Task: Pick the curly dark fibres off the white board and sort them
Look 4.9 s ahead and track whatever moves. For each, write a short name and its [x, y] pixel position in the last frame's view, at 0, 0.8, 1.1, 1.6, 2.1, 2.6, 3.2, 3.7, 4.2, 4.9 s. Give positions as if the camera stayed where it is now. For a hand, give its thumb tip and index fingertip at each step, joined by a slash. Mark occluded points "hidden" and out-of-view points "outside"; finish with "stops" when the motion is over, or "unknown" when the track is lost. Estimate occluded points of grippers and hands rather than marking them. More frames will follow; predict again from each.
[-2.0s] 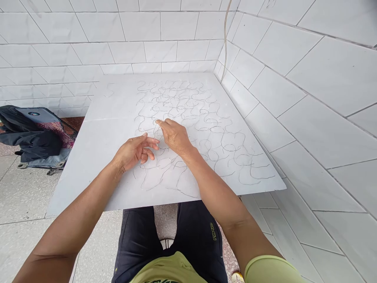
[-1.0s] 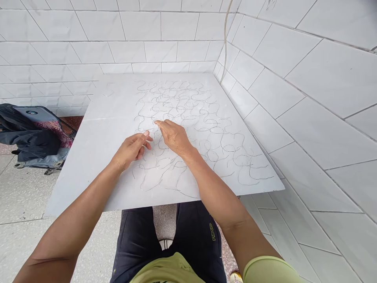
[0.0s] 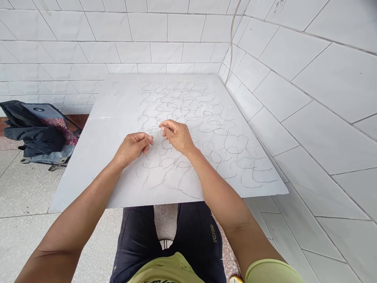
curly dark fibre: [156, 132] [153, 128] [155, 129] [154, 130] [153, 132] [147, 135] [149, 131] [143, 133] stops
left hand: [154, 137]/[152, 145] [143, 123]/[152, 138] [147, 129]/[151, 139] [151, 134]/[151, 143] [150, 132]/[151, 142] [140, 126]/[147, 134] [141, 127]/[145, 129] [135, 125]/[139, 128] [132, 122]/[137, 132] [134, 122]/[140, 131]
right hand: [162, 127]/[159, 130] [163, 126]/[161, 129] [165, 125]/[162, 127] [161, 127]/[157, 129] [162, 123]/[159, 125] [148, 137]/[151, 146] [153, 131]/[156, 141] [147, 140]/[151, 149] [148, 138]/[153, 147] [152, 136]/[153, 141]

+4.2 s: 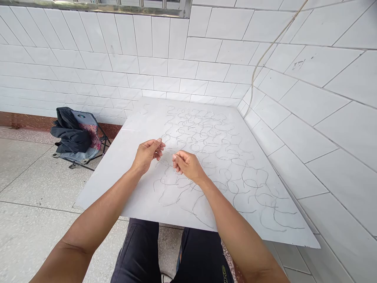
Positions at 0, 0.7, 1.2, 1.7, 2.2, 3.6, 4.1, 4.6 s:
left hand: [163, 139]/[164, 148] [164, 140]/[167, 147] [170, 145]/[171, 151] [171, 147]/[170, 152] [172, 145]/[171, 152] [174, 155]/[172, 157] [169, 159]/[173, 156] [170, 152]/[170, 154]
right hand: [173, 155]/[175, 163] [176, 153]/[175, 158] [175, 155]/[180, 163] [177, 153]/[180, 160] [177, 154]/[181, 160] [180, 151]/[177, 151] [181, 153]/[175, 153] [182, 147]/[179, 150]

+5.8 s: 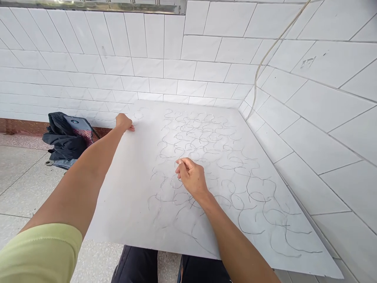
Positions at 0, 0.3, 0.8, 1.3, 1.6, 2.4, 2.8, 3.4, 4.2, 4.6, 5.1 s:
curly dark fibre: [168, 114] [168, 114] [168, 114] [168, 114] [168, 114] [166, 117] [164, 105] [166, 147] [183, 157] [181, 155] [174, 156]
left hand: [132, 124]/[133, 124] [131, 124]/[131, 123] [151, 145]/[152, 145] [150, 146]/[152, 149] [151, 147]/[153, 150] [151, 147]/[152, 151] [151, 146]/[152, 149] [148, 136]/[158, 139] [174, 164]/[176, 161] [173, 152]/[177, 163] [170, 147]/[173, 164]
right hand: [181, 162]/[176, 167] [180, 162]/[176, 167] [181, 161]/[177, 166] [181, 137]/[180, 143] [176, 119]/[173, 123] [176, 123]/[172, 123] [175, 112]/[171, 112] [178, 149]/[179, 152] [189, 153]/[186, 154] [188, 153]/[185, 149] [178, 155]/[176, 158]

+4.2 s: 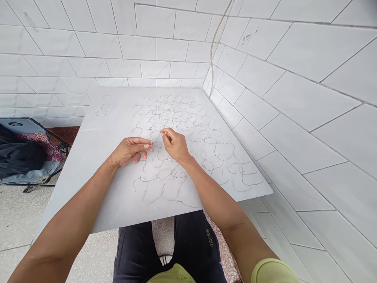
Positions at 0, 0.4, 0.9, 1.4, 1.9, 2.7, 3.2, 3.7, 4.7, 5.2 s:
curly dark fibre: [157, 138] [155, 137] [148, 139] [153, 139] [149, 139] [149, 140] [150, 138] [151, 140] [152, 146] [151, 148]
left hand: [150, 147]/[152, 145] [147, 136]/[154, 146] [143, 131]/[150, 147] [152, 142]/[153, 147] [145, 141]/[149, 140] [144, 142]/[149, 143] [145, 139]/[149, 141] [151, 138]/[151, 141] [153, 150]/[151, 153] [152, 150]/[149, 154]
right hand: [162, 134]/[160, 136] [162, 134]/[159, 131] [152, 138]/[151, 141] [157, 137]/[154, 135] [155, 142]/[151, 141] [157, 144]/[150, 143] [154, 141]/[150, 140] [152, 144]/[149, 148] [158, 146]/[152, 152] [160, 147]/[148, 154]

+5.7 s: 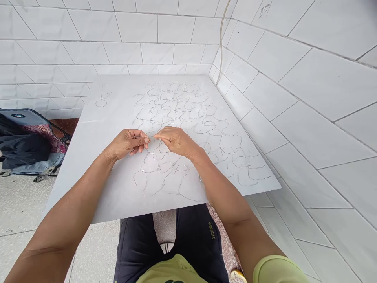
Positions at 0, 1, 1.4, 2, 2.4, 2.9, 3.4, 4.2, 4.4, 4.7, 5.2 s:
curly dark fibre: [152, 138] [154, 136] [157, 133] [159, 128] [155, 128] [157, 128] [160, 129] [155, 132] [156, 133] [153, 130] [148, 131]
left hand: [151, 141]/[147, 144] [150, 140]/[147, 143] [154, 139]/[150, 143] [151, 132]/[150, 137] [152, 131]/[151, 137] [152, 131]/[153, 136] [152, 136]/[154, 135] [152, 135]/[150, 137] [153, 136]/[151, 138] [147, 126]/[148, 127] [142, 124]/[144, 126]
right hand: [162, 137]/[152, 144] [164, 134]/[164, 140] [164, 129]/[164, 137] [172, 115]/[167, 121] [161, 124]/[159, 127] [162, 126]/[161, 129] [168, 122]/[166, 124] [160, 131]/[158, 136] [161, 131]/[160, 136] [158, 134]/[157, 140] [150, 133]/[150, 137]

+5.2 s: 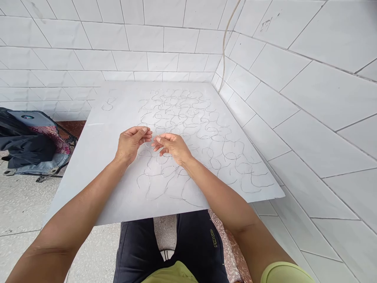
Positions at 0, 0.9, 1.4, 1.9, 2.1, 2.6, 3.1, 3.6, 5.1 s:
curly dark fibre: [153, 135] [157, 139] [158, 138] [160, 138] [158, 133] [164, 139] [161, 135] [119, 104] [115, 98]
left hand: [148, 128]/[150, 130] [153, 136]/[153, 139] [158, 140]/[155, 145] [163, 141]/[158, 140] [154, 131]/[152, 137] [163, 147]/[165, 148] [158, 141]/[164, 143] [116, 105]/[119, 108] [140, 111]/[138, 108]
right hand: [155, 138]/[155, 140] [162, 142]/[161, 146] [163, 136]/[160, 139] [165, 132]/[162, 135] [166, 131]/[163, 134] [166, 133]/[163, 136] [163, 129]/[161, 135] [169, 125]/[165, 130] [171, 127]/[165, 133]

